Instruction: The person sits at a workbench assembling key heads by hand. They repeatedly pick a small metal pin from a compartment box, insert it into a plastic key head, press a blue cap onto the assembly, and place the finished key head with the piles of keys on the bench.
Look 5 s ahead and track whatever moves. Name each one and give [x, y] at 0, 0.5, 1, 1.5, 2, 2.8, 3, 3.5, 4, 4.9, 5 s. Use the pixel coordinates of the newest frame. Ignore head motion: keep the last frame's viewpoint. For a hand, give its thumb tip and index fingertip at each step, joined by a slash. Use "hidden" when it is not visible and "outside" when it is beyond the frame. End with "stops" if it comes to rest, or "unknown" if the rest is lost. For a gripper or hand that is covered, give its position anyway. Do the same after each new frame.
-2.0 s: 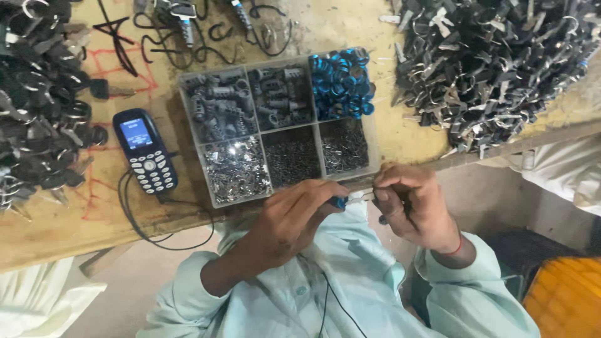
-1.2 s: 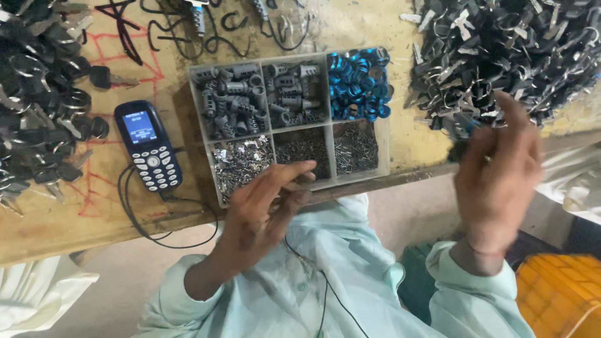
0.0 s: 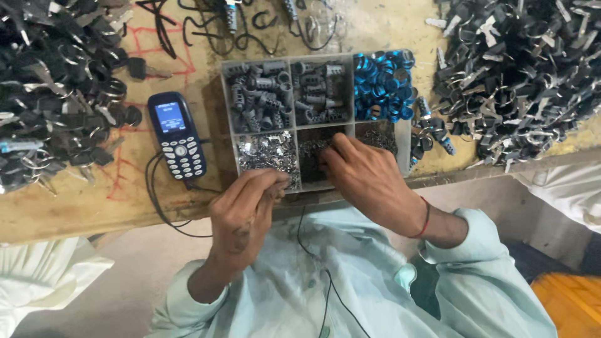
small metal shutter plate: [285, 184] [303, 184] [337, 172] [339, 186] [332, 182] [331, 173] [337, 178] [344, 186] [352, 192] [337, 198] [335, 196]
left hand: [279, 186]/[280, 175] [300, 184]/[302, 172] [326, 182]/[332, 167] [330, 188]/[335, 177] [322, 190]/[321, 173] [329, 179]/[328, 169] [336, 183]/[335, 173] [338, 188]/[344, 182] [345, 194]/[348, 186] [337, 209]/[340, 197] [334, 205]/[337, 194]
right hand: [327, 172]/[331, 163] [327, 167]/[330, 158] [344, 174]/[333, 173] [348, 186]/[339, 184] [344, 180]/[349, 168] [373, 165]/[375, 156] [379, 153]/[380, 141] [352, 192]/[357, 183] [359, 188]/[366, 184] [349, 199]/[350, 197] [344, 198]/[348, 193]

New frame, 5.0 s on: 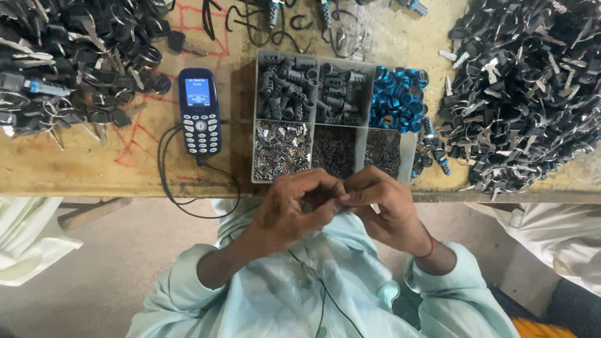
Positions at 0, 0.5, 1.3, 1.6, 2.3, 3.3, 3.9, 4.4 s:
bunch of keys with blue-capped lock cylinders: [430, 148] [430, 148] [430, 148] [430, 148] [430, 148] [430, 148] [439, 168] [435, 138]
grey lock cylinder: hidden hidden [343, 185] [344, 188] [347, 193] [346, 215] [333, 189] [334, 190]
blue metal cap: hidden hidden hidden hidden [409, 108] [352, 218] [340, 193] [342, 193]
small metal shutter plate: [338, 199] [334, 181] hidden hidden hidden hidden hidden hidden
left hand: [337, 207]/[340, 198] [328, 181]/[332, 178] [341, 190]/[337, 185] [340, 192]/[335, 189] [346, 201]/[349, 189] [345, 222]/[359, 201] [335, 199]/[343, 183] [335, 199]/[344, 183]
right hand: [345, 204]/[352, 198] [356, 82]/[356, 63] [365, 188]/[350, 175] [369, 191]/[355, 179] [407, 109]/[414, 102] [361, 222]/[356, 193] [461, 166]/[471, 162] [507, 159]/[509, 149]

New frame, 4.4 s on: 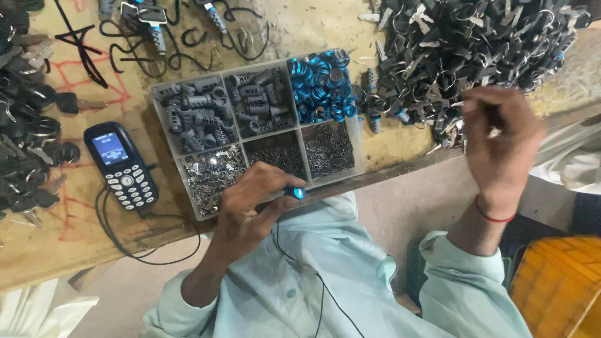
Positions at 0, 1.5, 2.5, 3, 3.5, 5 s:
bunch of keys with blue-capped lock cylinders: [383, 103] [396, 104] [414, 166] [353, 209] [338, 212] hidden
grey lock cylinder: [290, 192] [293, 194] [302, 193] [303, 203] [318, 210] hidden
blue metal cap: [299, 192] [301, 195] [311, 193] [312, 202] [324, 210] hidden
left hand: [295, 200]/[297, 183] [297, 205]/[299, 185] [306, 203]/[310, 182] [307, 208]/[304, 186] [315, 224]/[320, 201] [224, 194]/[225, 183]
right hand: [462, 105]/[459, 95] [418, 100]/[429, 90] [445, 156]/[431, 134] [359, 199]/[371, 182] [339, 221]/[338, 208] [297, 171]/[294, 159]

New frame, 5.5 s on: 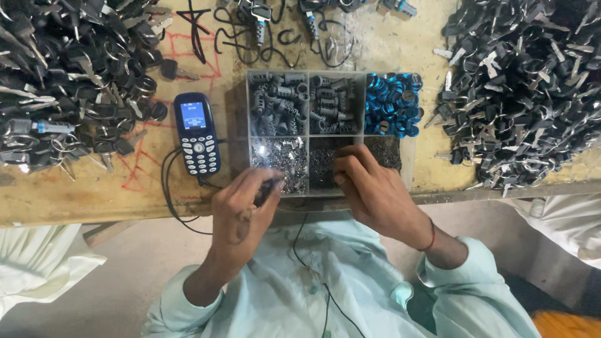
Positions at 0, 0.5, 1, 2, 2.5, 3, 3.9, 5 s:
small metal shutter plate: hidden hidden [297, 187] [334, 197] [340, 202] [328, 202] [338, 203] [345, 209]
left hand: [279, 188]/[279, 174] [285, 181]/[280, 177] [295, 185]/[292, 176] [323, 201]/[328, 190] [332, 210]/[334, 196] [326, 205]/[325, 197] [333, 207]/[332, 201] [340, 214]/[339, 205]
right hand: [339, 181]/[337, 167] [342, 180]/[345, 173] [359, 171]/[356, 173] [348, 202]/[341, 202] [351, 203]/[352, 193] [370, 178]/[376, 175] [389, 174]/[395, 168] [359, 220]/[362, 210]

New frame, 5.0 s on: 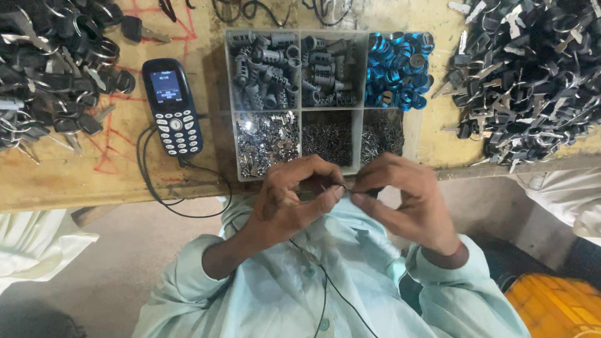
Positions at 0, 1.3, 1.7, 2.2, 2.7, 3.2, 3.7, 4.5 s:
grey lock cylinder: hidden hidden hidden [365, 129] [341, 174] [331, 176] [336, 188] [346, 176]
small metal shutter plate: [342, 188] [330, 199] [332, 186] [331, 178] [334, 186] hidden hidden hidden
left hand: [336, 193]/[336, 183] [328, 204]/[333, 193] [327, 190]/[331, 186] [325, 180]/[329, 173] [331, 193]/[326, 184] [327, 183]/[321, 177] [334, 196]/[336, 184] [337, 193]/[340, 186]
right hand: [357, 199]/[360, 188] [341, 204]/[339, 202] [336, 88]/[333, 72] [348, 132]/[346, 113] [344, 182]/[341, 161] [349, 188]/[335, 169] [390, 85]/[391, 74] [368, 185]/[363, 170]

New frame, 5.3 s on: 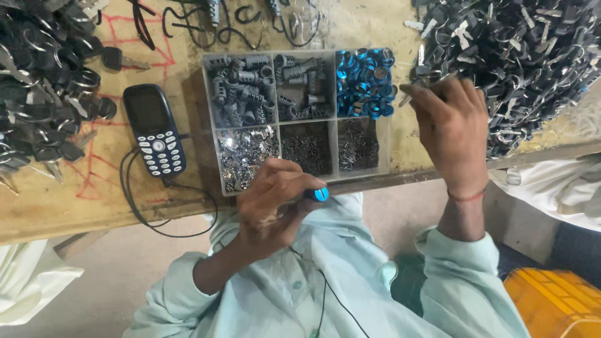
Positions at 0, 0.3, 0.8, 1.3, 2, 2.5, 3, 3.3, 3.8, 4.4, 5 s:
grey lock cylinder: [312, 194] [312, 191] [307, 191] [326, 205] [332, 190] [308, 191] [318, 191] [317, 198] [311, 206] [297, 209] [331, 184]
blue metal cap: [321, 194] [322, 191] [317, 191] [333, 206] [337, 190] [316, 191] [327, 191] [325, 195] [322, 202] [305, 209] [333, 175]
black-headed keys on a ring: hidden hidden [427, 123] [360, 198] [350, 194] [329, 203] [342, 197] [347, 202] [338, 197] [323, 208] [328, 155]
left hand: [318, 199]/[319, 183] [321, 192]/[318, 179] [318, 195]/[313, 177] [325, 201]/[330, 189] [335, 201]/[334, 157] [337, 208]/[315, 174] [329, 204]/[328, 179] [332, 208]/[333, 188] [310, 181]/[314, 193] [279, 178]/[304, 203] [321, 188]/[315, 170]
right hand: [419, 110]/[410, 97] [428, 114]/[419, 92] [424, 119]/[418, 103] [366, 194]/[361, 192] [357, 198]/[351, 155] [337, 207]/[332, 171] [352, 196]/[350, 168] [352, 198]/[357, 160] [335, 202]/[327, 157] [317, 212]/[314, 160] [338, 186]/[347, 171]

